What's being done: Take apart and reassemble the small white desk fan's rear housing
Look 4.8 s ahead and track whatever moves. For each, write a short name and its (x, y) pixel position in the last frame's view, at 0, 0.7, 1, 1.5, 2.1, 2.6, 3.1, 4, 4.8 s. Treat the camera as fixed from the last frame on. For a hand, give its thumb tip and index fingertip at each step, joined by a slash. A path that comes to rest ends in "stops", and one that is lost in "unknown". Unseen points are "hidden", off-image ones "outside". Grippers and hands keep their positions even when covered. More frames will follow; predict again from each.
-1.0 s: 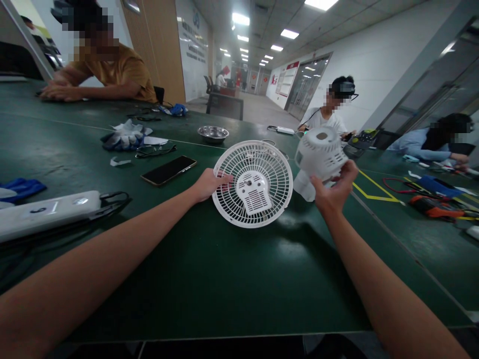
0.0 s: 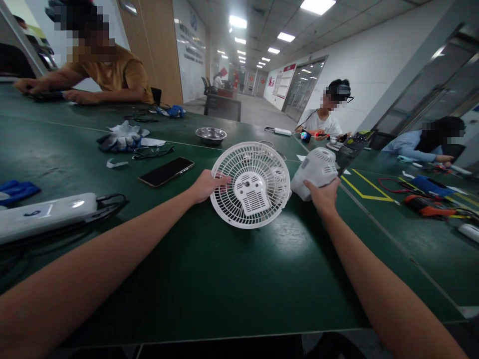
white round fan grille with motor: (251, 184) (252, 185) (252, 186) (249, 181) (253, 186) (241, 199) (241, 200) (240, 202) (237, 210)
white vented motor cover: (280, 183) (280, 183) (280, 183) (280, 183) (280, 181) (279, 179) (286, 176) (256, 180) (256, 184)
left hand: (232, 179)/(230, 180) (231, 179)/(230, 181) (232, 179)/(230, 181) (228, 172)/(227, 176) (212, 155)/(231, 171) (226, 174)/(233, 176) (226, 175)/(231, 175) (227, 175)/(229, 171) (243, 199)/(244, 186)

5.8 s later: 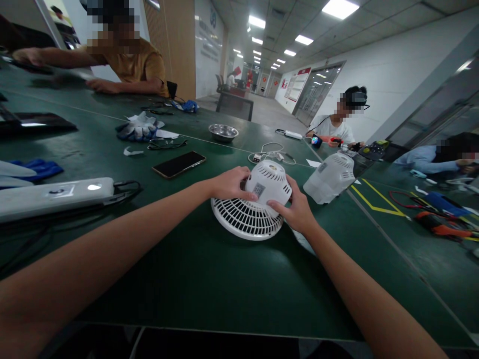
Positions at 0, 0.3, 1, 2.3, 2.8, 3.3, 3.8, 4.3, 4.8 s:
white round fan grille with motor: (247, 209) (247, 209) (259, 207) (257, 197) (257, 198) (261, 190) (271, 179) (261, 184) (262, 187)
white vented motor cover: (268, 185) (267, 185) (271, 185) (276, 182) (274, 183) (288, 175) (285, 186) (278, 190) (297, 181)
left hand: (257, 198)/(256, 188) (254, 203)/(259, 184) (260, 210)/(270, 159) (240, 171)/(238, 172) (240, 171)/(231, 185) (234, 161)/(235, 173) (245, 169)/(246, 171) (246, 176)/(241, 177) (246, 179)/(241, 178)
right hand: (268, 202)/(279, 174) (268, 203)/(280, 171) (274, 208)/(283, 171) (283, 199)/(293, 167) (266, 205)/(289, 166) (281, 192)/(304, 169) (292, 185)/(277, 186) (280, 190)/(273, 191) (287, 190)/(306, 170)

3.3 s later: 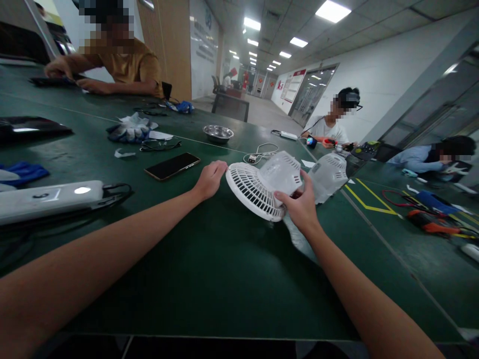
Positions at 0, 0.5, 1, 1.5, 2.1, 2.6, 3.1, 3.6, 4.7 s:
white round fan grille with motor: (255, 191) (265, 180) (255, 185) stops
stack of white motor covers: (329, 176) (329, 176) (329, 176) (329, 176) (329, 177) (327, 175) (328, 162) (314, 167) (335, 176)
white vented motor cover: (281, 176) (278, 187) (271, 191) (291, 181) (296, 191) (296, 191) (296, 191) hidden hidden
left hand: (228, 163)/(229, 174) (238, 170)/(240, 173) (240, 178)/(235, 179) stops
right hand: (274, 193)/(297, 169) (285, 185)/(270, 187) (274, 191)/(266, 192) (281, 191)/(300, 171) (307, 185)/(322, 171) (312, 190)/(332, 187) (308, 180)/(332, 177) (298, 184)/(318, 179) (336, 178)/(354, 176)

